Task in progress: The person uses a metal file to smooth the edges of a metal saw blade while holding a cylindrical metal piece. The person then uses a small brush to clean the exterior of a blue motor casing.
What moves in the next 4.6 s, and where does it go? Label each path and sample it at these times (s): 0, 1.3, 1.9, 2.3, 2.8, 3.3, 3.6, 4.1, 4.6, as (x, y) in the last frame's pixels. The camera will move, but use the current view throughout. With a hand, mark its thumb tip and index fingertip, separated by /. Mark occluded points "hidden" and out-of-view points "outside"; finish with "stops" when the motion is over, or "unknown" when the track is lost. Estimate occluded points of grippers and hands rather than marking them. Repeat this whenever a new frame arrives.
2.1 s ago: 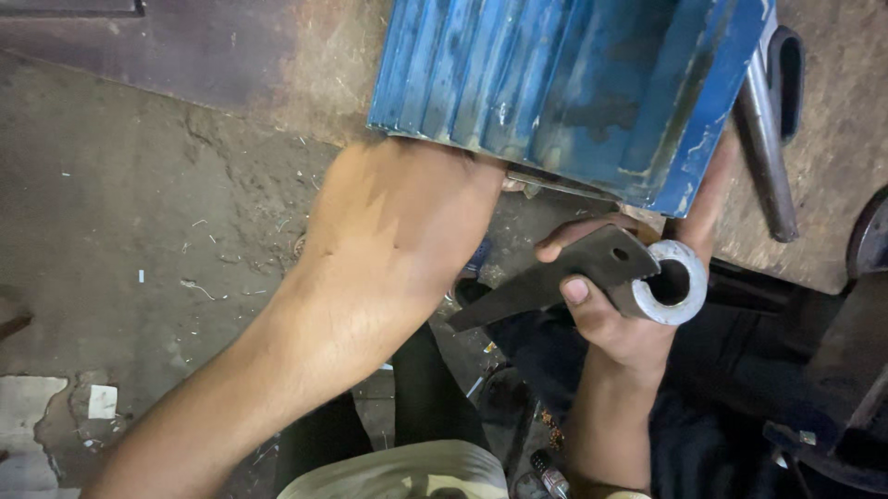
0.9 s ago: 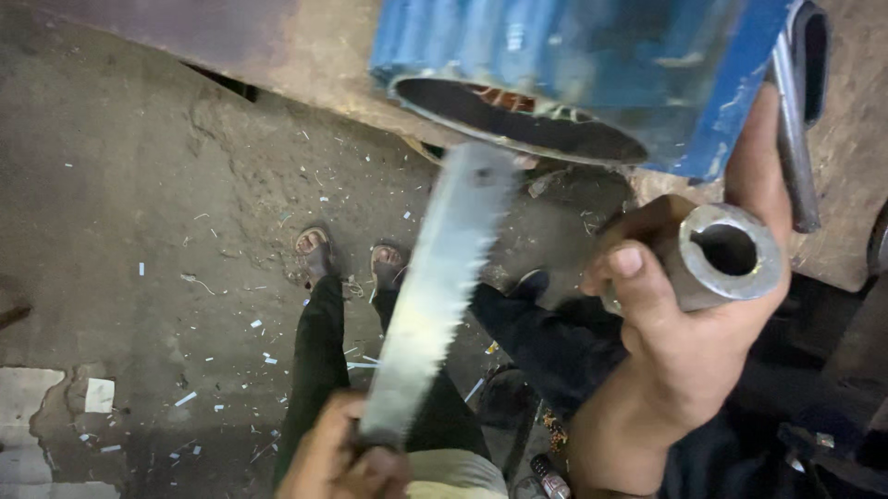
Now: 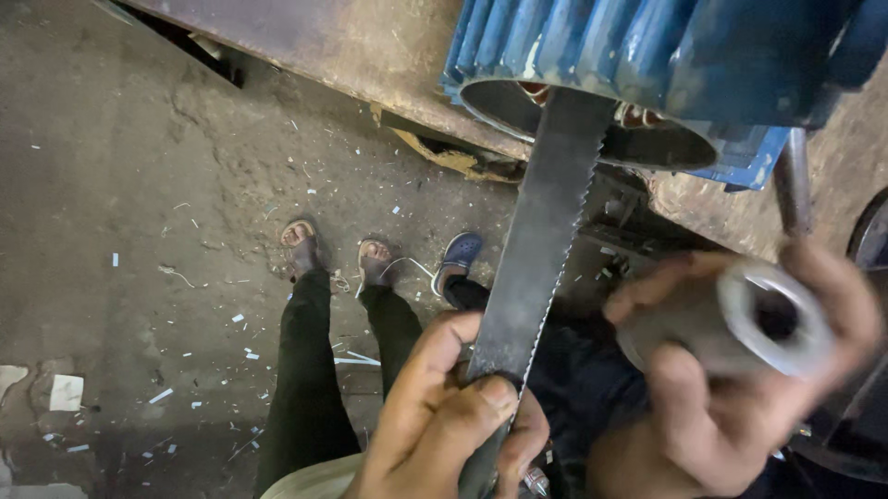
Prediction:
serrated steel saw blade: (530, 270) (494, 290) (516, 287) (513, 290) (598, 340) (593, 294) (587, 309) (559, 325) (502, 281)
hollow metal cylinder: (724, 322) (675, 273) (699, 277) (633, 292) (698, 323) (677, 286) (688, 289) (729, 284) (711, 253)
left hand: (496, 390)/(523, 332) (429, 439)/(455, 407) (473, 426)/(493, 387) (483, 433)/(460, 399) (553, 183)/(577, 140) (516, 148)/(519, 168) (549, 172)/(556, 151) (501, 375)/(503, 350) (453, 415)/(459, 387)
right hand: (638, 342)/(745, 221) (679, 320)/(734, 171) (692, 315)/(772, 190) (564, 339)/(809, 197) (599, 359)/(805, 173) (583, 322)/(757, 141) (585, 313)/(778, 156) (628, 306)/(779, 178) (655, 263)/(773, 139)

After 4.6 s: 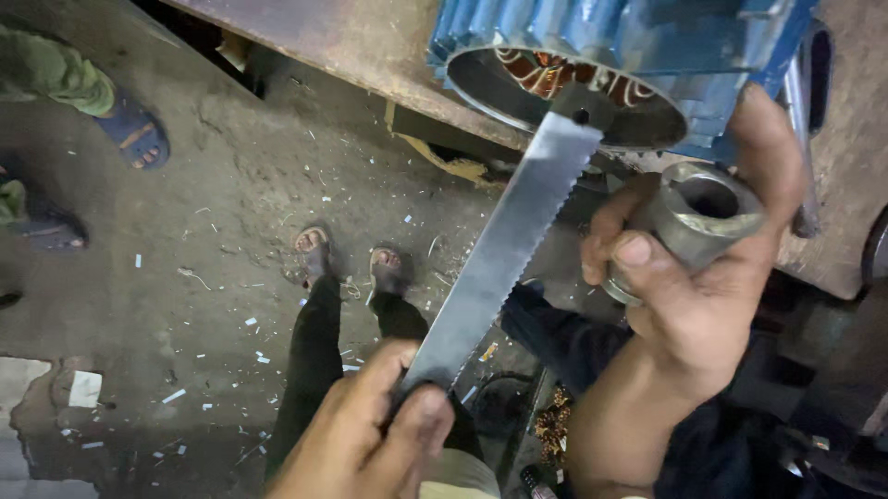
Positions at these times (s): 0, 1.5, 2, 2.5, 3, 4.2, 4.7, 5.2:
serrated steel saw blade: (486, 270) (497, 263) (456, 301) (456, 302) (456, 297) (458, 291) (462, 317) (446, 297)
hollow metal cylinder: (685, 229) (717, 364) (684, 318) (577, 280) (562, 265) (663, 330) (670, 289) (681, 293)
blue finned motor casing: (610, 67) (610, 67) (610, 67) (610, 67) (610, 67) (610, 67) (610, 67) (579, 93)
left hand: (432, 404)/(440, 378) (477, 354)/(509, 316) (433, 340)/(471, 313) (415, 408)/(447, 373) (437, 354)/(466, 335) (441, 339)/(477, 309) (423, 421)/(447, 383) (428, 371)/(460, 341)
right hand: (626, 239)/(746, 110) (608, 331)/(760, 236) (625, 329)/(733, 178) (565, 317)/(744, 145) (561, 313)/(728, 163) (603, 340)/(694, 235) (702, 336)/(801, 186) (691, 335)/(844, 123)

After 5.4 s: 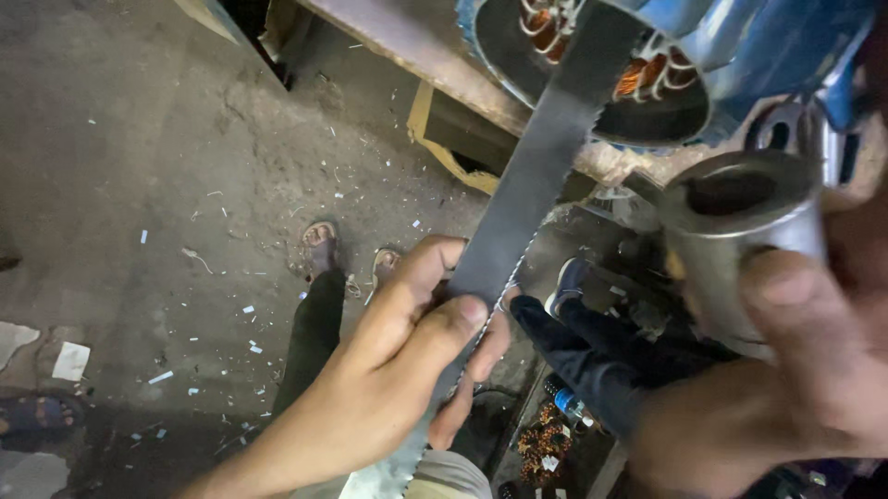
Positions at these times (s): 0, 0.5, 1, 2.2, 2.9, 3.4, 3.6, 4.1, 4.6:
serrated steel saw blade: (493, 252) (478, 263) (445, 269) (426, 249) (414, 237) (412, 250) (416, 262) (421, 239) (427, 239)
hollow metal cylinder: (742, 247) (789, 185) (777, 165) (706, 156) (554, 221) (642, 204) (606, 184) (576, 187) (581, 190)
blue finned motor casing: (652, 62) (654, 39) (613, 37) (605, 10) outside stops
left hand: (468, 308)/(497, 293) (443, 341)/(478, 315) (399, 354)/(449, 324) (407, 267)/(448, 256) (385, 263)/(424, 260) (378, 292)/(405, 285) (363, 330)/(388, 322) (395, 279)/(430, 270) (397, 267)/(439, 251)
right hand: (704, 277)/(782, 95) (762, 253)/(784, 83) (787, 149)/outside (703, 145)/(715, 39) (581, 238)/(627, 160) (709, 244)/(794, 52) (650, 183)/(717, 48) (600, 176)/(690, 31) (579, 188)/(698, 44)

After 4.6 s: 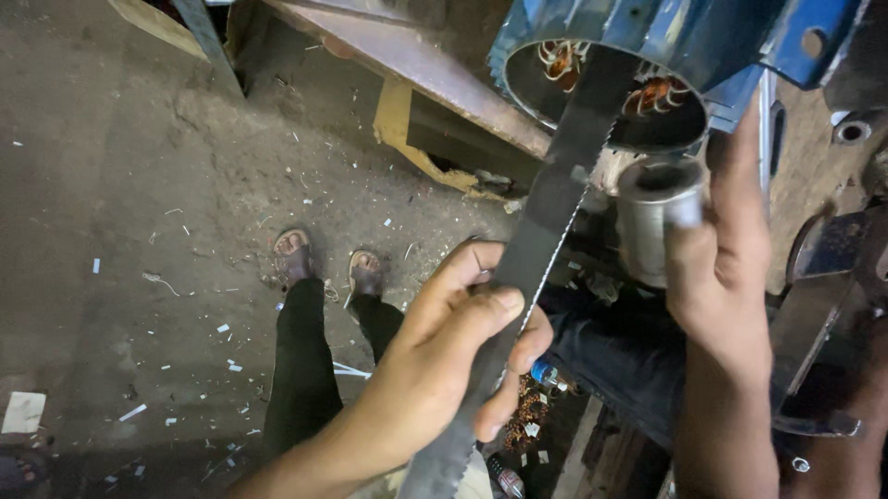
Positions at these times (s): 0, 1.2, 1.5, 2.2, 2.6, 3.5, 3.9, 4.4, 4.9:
serrated steel saw blade: (524, 270) (502, 270) (516, 267) (510, 273) (512, 281) (503, 266) (527, 267) (527, 268) (538, 271)
hollow metal cylinder: (659, 219) (676, 206) (673, 197) (581, 303) (676, 272) (731, 184) (745, 179) (753, 176) (757, 178)
blue finned motor casing: (663, 62) (663, 62) (663, 62) (663, 62) (663, 62) (649, 74) (668, 76) stops
left hand: (506, 300)/(531, 279) (483, 302)/(507, 289) (502, 303)/(524, 283) (488, 300)/(515, 283) (497, 325)/(517, 306) (495, 311)/(514, 278) (526, 300)/(542, 262) (523, 303)/(545, 265) (531, 304)/(554, 273)
right hand: (674, 222)/(749, 99) (633, 230)/(771, 109) (627, 224)/(789, 120) (596, 259)/(592, 180) (677, 317)/(662, 221) (735, 221)/(743, 86) (750, 223)/(756, 76) (762, 222)/(774, 76) (758, 224)/(768, 78)

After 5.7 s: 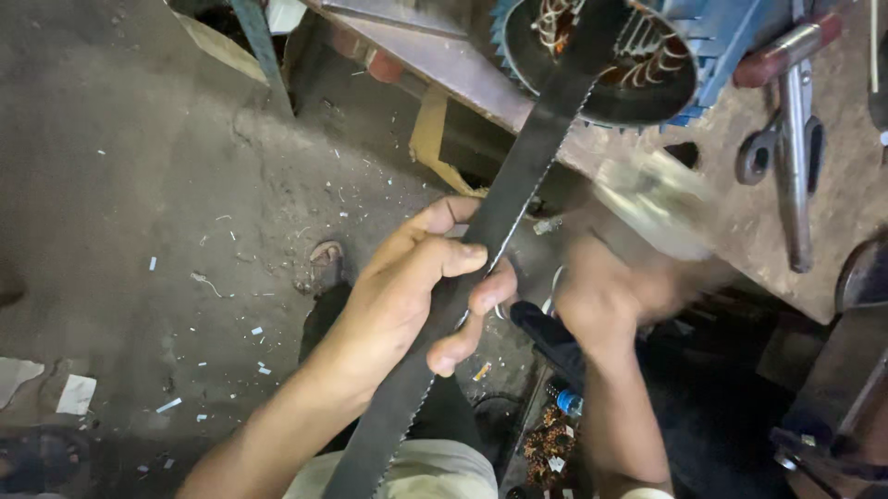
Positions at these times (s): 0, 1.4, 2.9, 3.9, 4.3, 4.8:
serrated steel saw blade: (483, 243) (508, 244) (478, 227) (261, 302) (462, 70) (395, 101)
hollow metal cylinder: (645, 215) (695, 244) (684, 248) (715, 137) (699, 114) (729, 211)
blue finned motor casing: (624, 55) (624, 55) (624, 55) (624, 55) (614, 32) (634, 60)
left hand: (472, 248)/(505, 221) (499, 272)/(523, 241) (462, 276)/(482, 242) (381, 381)/(330, 357) (432, 180)/(414, 115) (428, 242)/(403, 211)
right hand: (596, 221)/(705, 141) (665, 261)/(732, 237) (653, 250)/(706, 188) (648, 112)/(726, 97) (630, 70)/(692, 68) (653, 140)/(720, 170)

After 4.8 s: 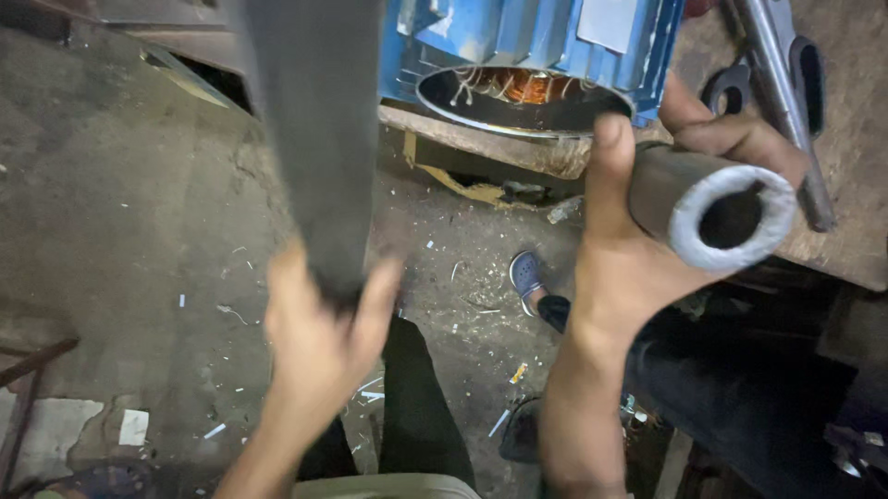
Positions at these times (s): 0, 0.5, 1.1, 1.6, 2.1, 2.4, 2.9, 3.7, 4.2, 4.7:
serrated steel saw blade: (322, 139) (469, 259) (486, 271) (479, 267) (502, 264) (490, 258) (474, 268) (465, 268) (459, 261) (436, 329)
hollow metal cylinder: (710, 205) (581, 316) (614, 257) (580, 226) (619, 252) (635, 242) (562, 216) (615, 257) (620, 226) (569, 342)
blue finned motor casing: (527, 58) (530, 95) stops
left hand: (387, 275)/(352, 249) (436, 412)/(460, 383) (479, 328)/(518, 300) (456, 346)/(501, 320) (481, 364)/(507, 326) (477, 337)/(503, 311) (456, 350)/(486, 313) (456, 335)/(472, 300) (453, 331)/(472, 298) (393, 432)/(392, 421)
right hand: (608, 131)/(693, 156) (519, 339)/(581, 269) (612, 291)/(622, 214) (606, 265)/(595, 182) (627, 305)/(617, 213) (638, 293)/(642, 211) (585, 274)/(599, 186) (634, 305)/(606, 223) (603, 236)/(623, 173) (584, 355)/(555, 321)

